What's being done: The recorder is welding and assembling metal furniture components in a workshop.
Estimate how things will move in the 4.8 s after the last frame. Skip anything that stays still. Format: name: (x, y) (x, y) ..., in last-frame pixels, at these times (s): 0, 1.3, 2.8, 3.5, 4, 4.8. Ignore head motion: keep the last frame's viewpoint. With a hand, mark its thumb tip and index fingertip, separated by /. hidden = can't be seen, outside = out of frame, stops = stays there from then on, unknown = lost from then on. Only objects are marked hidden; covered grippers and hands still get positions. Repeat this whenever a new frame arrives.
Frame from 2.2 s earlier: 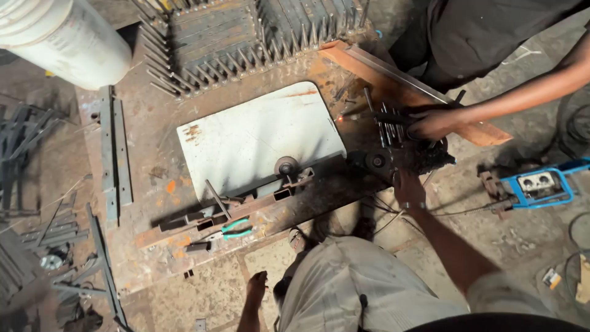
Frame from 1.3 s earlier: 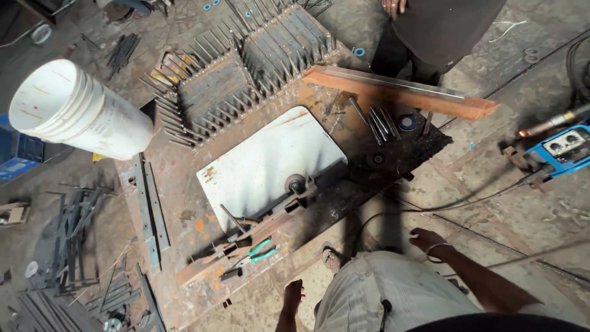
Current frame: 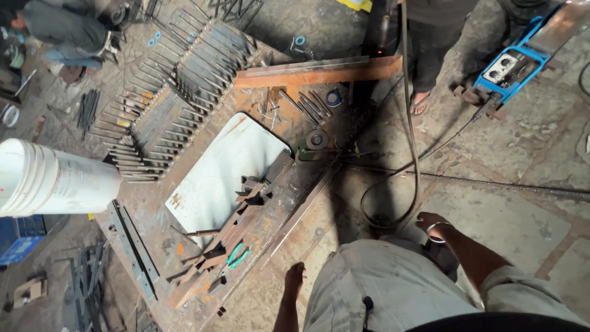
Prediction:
left hand: (303, 261)/(305, 261) (288, 294)/(290, 295) (291, 289)/(295, 290) (286, 278)/(291, 279) (285, 292)/(290, 294) (283, 294)/(287, 296)
right hand: (414, 224)/(417, 218) (397, 263)/(401, 257) (363, 249)/(365, 228) (407, 273)/(415, 255) (408, 281)/(413, 275) (412, 271)/(412, 266)

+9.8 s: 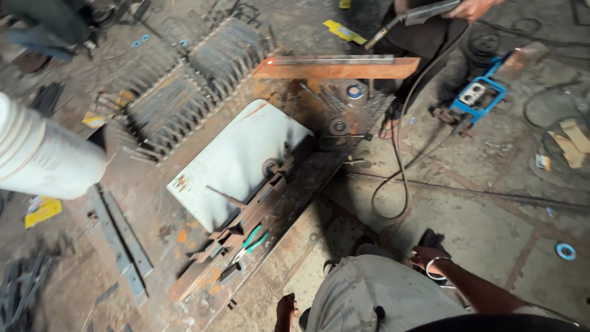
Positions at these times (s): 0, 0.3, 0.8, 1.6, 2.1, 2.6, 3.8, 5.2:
welding torch: (415, 16) (415, 16) (393, 101) (370, 145) (371, 165) (341, 190) (164, 216) (198, 211)
left hand: (294, 289)/(295, 293) (292, 286)/(292, 291) (292, 285)/(293, 289) (304, 305)/(306, 311) (315, 288)/(313, 290) outside outside outside
right hand: (410, 259)/(413, 252) (408, 260)/(412, 251) (389, 141)/(393, 128) (397, 153)/(396, 141) (395, 173)/(389, 167) (364, 181)/(365, 185) (192, 210)/(195, 198) (314, 169)/(316, 166)

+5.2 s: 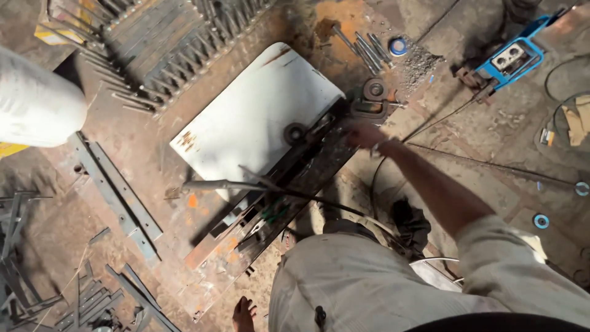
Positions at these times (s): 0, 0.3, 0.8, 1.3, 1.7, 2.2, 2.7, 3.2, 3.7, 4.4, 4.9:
small dark metal block: (249, 243) (249, 243) (249, 243) (249, 243) (249, 243) (249, 243) (249, 243) (244, 236) (248, 232) (216, 230) (211, 239)
short shiny steel rod: hidden hidden hidden (376, 89) (290, 205) (220, 221) hidden hidden hidden hidden hidden
left hand: (244, 292)/(244, 294) (254, 302)/(254, 299) unknown
right hand: (343, 140)/(344, 135) (366, 95)/(378, 84) (363, 77)/(369, 71) (383, 89)/(378, 87) (283, 204)/(282, 195) (214, 227)/(214, 219) (253, 255)/(260, 246) (248, 241)/(253, 228) (248, 242)/(250, 231) (216, 233)/(223, 227) (212, 242)/(220, 238)

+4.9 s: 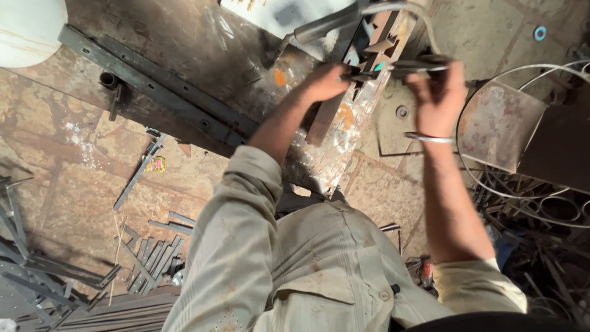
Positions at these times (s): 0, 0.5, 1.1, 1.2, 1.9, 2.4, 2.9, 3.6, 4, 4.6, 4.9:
small dark metal block: (419, 66) (384, 178) (378, 162) (373, 164) (388, 162) (388, 167) (386, 166) (375, 169) (377, 166) (365, 163) (370, 162)
left hand: (350, 84)/(356, 77) (354, 69)/(356, 70) (349, 87)/(352, 78) (356, 83)/(357, 72) (367, 69)/(356, 71) (367, 65)/(352, 68) (358, 67)/(338, 64) (368, 72)/(355, 69) (364, 71)/(355, 71) (360, 68)/(351, 66) (364, 67)/(356, 67)
right hand: (409, 77)/(426, 64) (383, 181)/(391, 172) (374, 165)/(382, 155) (369, 169)/(378, 159) (380, 166)/(389, 157) (381, 171)/(391, 164) (378, 170)/(388, 162) (367, 173)/(378, 164) (367, 171)/(374, 162) (357, 166)/(366, 156) (362, 165)/(369, 156)

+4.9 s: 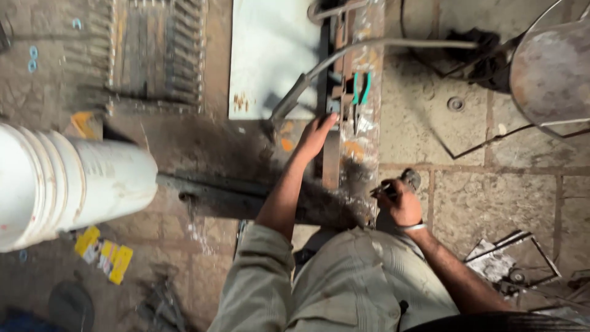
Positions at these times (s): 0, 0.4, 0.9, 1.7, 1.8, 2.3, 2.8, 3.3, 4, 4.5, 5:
small dark metal block: (383, 190) (381, 191) (377, 193) (389, 200) (389, 197) (365, 178) hidden hidden hidden hidden hidden
short shiny steel rod: hidden hidden hidden hidden (314, 117) (291, 142) (317, 172) (352, 164) (344, 75) (351, 12) (403, 13)
left hand: (333, 116)/(335, 115) (330, 114)/(326, 113) (337, 116)/(336, 115) (316, 110)/(316, 105) (317, 113)/(318, 112) (260, 152)/(269, 139) (296, 184)/(298, 178) (339, 164)/(344, 157) (346, 69)/(341, 69) (351, 4)/(351, 14) (410, 7)/(400, 11)
right hand: (379, 195)/(384, 184) (377, 198)/(384, 186) (373, 199)/(378, 187) (385, 203)/(390, 191) (386, 202)/(391, 190) (364, 182)/(365, 170) (343, 160)/(337, 146) (408, 131)/(403, 125) outside outside outside

